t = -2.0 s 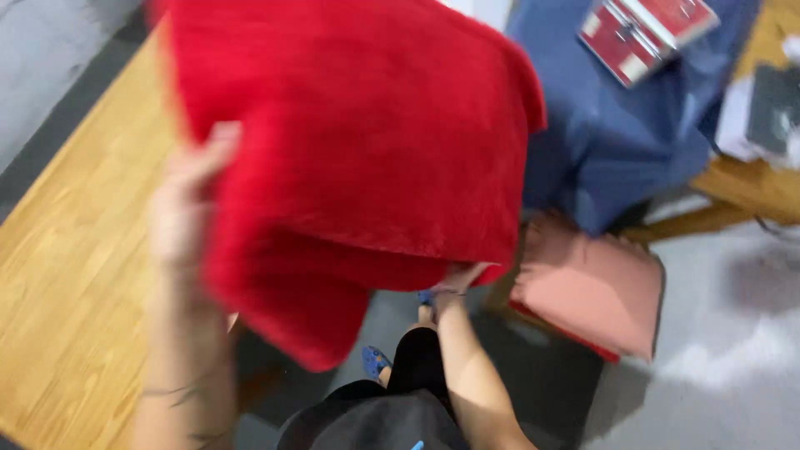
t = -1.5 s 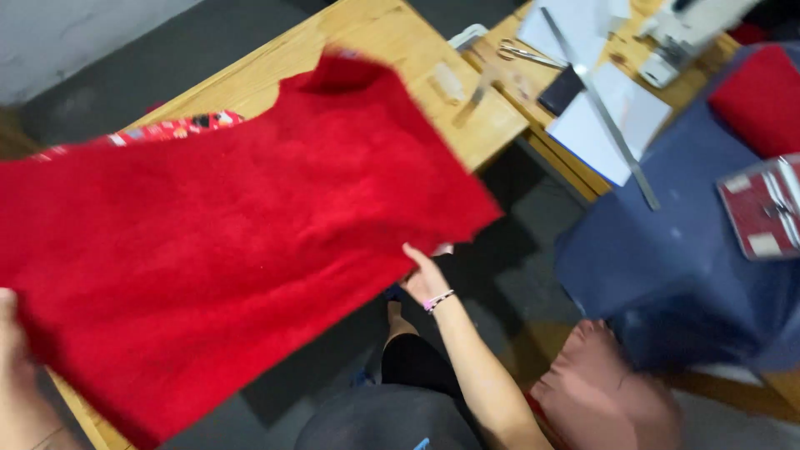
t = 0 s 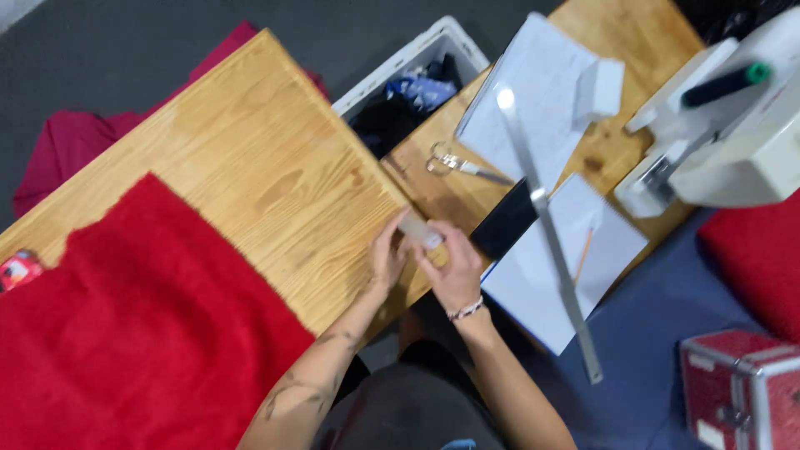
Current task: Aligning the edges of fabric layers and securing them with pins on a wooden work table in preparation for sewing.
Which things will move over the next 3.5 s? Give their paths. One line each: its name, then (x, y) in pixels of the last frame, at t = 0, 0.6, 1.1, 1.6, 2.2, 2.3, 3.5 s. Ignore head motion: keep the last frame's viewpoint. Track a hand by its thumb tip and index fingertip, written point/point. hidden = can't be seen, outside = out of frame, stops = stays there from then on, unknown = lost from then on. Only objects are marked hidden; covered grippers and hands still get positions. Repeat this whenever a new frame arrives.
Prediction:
red fleece fabric: (131, 344) (131, 344) outside outside outside outside outside
cat-print fabric: (19, 269) (19, 269) (19, 269) (19, 269) (280, 264) (283, 263) (292, 224)
small translucent plastic box: (424, 238) (475, 204) (504, 196) (493, 207) stops
left hand: (409, 241)/(408, 208) (432, 233)/(421, 203) (223, 328)/(233, 333) (170, 403)/(167, 398) (180, 389)/(196, 382) (171, 388)/(187, 380) outside/(80, 244)
right hand: (415, 243)/(429, 225) (467, 212)/(482, 200) (501, 206)/(519, 192) (280, 312)/(285, 288) (243, 336)/(247, 306) (247, 332)/(251, 303) outside

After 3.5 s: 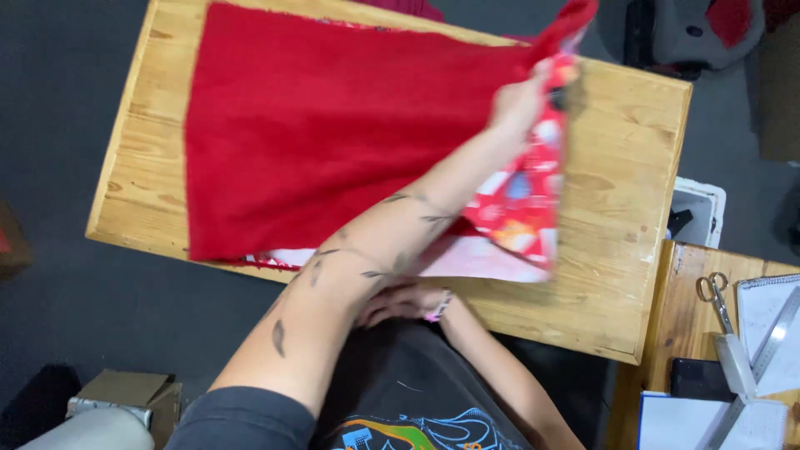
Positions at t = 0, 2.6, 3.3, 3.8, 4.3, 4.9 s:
red fleece fabric: (344, 131) (172, 196) (172, 196) (172, 196) (172, 196) (266, 6)
cat-print fabric: (515, 200) (448, 219) (433, 182) (414, 200) (395, 216) (378, 195)
left hand: (549, 62)/(549, 95) (204, 274)/(182, 296) unknown
right hand: (385, 302)/(360, 311) (769, 379)/outside outside unknown

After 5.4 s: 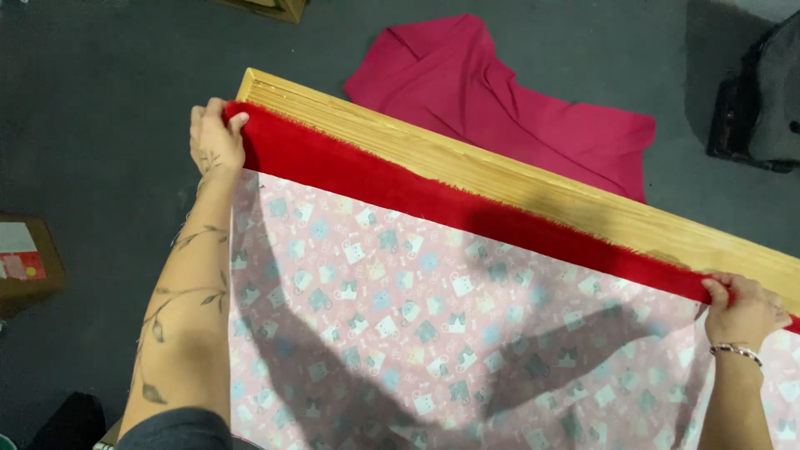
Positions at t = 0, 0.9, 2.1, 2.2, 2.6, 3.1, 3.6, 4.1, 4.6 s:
red fleece fabric: (456, 210) (167, 283) stops
cat-print fabric: (462, 344) (466, 352) (443, 323) (448, 322) (430, 334) (486, 375) outside (489, 375) (472, 353)
left hand: (238, 111)/(231, 112) (190, 272)/(177, 272) (191, 280)/(193, 283) (193, 280)/(193, 280) (160, 404)/(145, 393) (194, 390)/(182, 384) (99, 421)/(102, 400) (194, 408)/(182, 422) (180, 424)/(161, 428)
right hand: (710, 274)/(711, 281) (628, 290)/(644, 285) (673, 290)/(680, 289) (681, 289)/(687, 289) (558, 354)/(567, 335) outside outside outside outside

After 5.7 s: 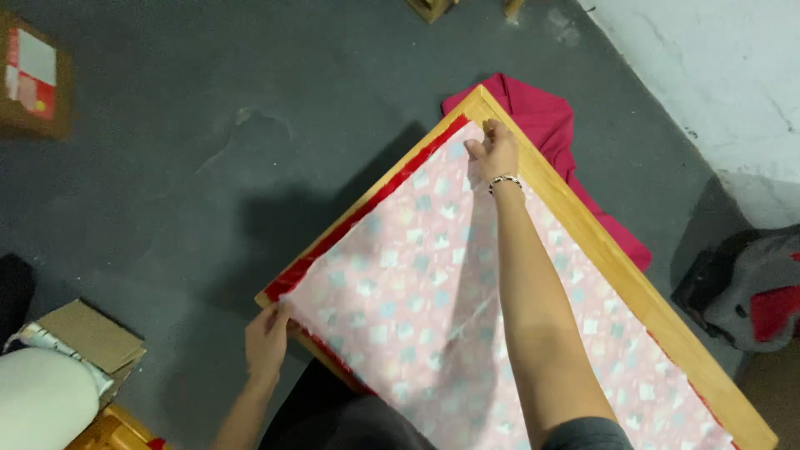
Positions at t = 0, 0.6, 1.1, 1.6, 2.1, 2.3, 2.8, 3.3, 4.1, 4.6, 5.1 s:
cat-print fabric: (481, 331) (477, 306) (467, 314) (470, 316) (469, 316) (472, 309) (476, 312) (469, 308) (498, 310) (498, 310) (501, 338)
left hand: (287, 303)/(294, 309) (284, 316)/(295, 318) (287, 305)/(284, 300) (289, 303)/(287, 303) (286, 300)/(282, 301) (288, 302)/(282, 304) (283, 301)/(281, 305) (274, 298)/(279, 306) (391, 243)/(383, 210) (341, 303)/(311, 266) (282, 296)/(277, 296)
right hand: (470, 142)/(488, 125) (494, 128)/(493, 132) (477, 125)/(480, 129) (471, 145)/(478, 149) (465, 132)/(474, 133) (478, 117)/(487, 122) (485, 121)/(485, 124) (491, 104)/(497, 115) (406, 178)/(432, 149) (390, 177)/(422, 139) (370, 370)/(373, 351)

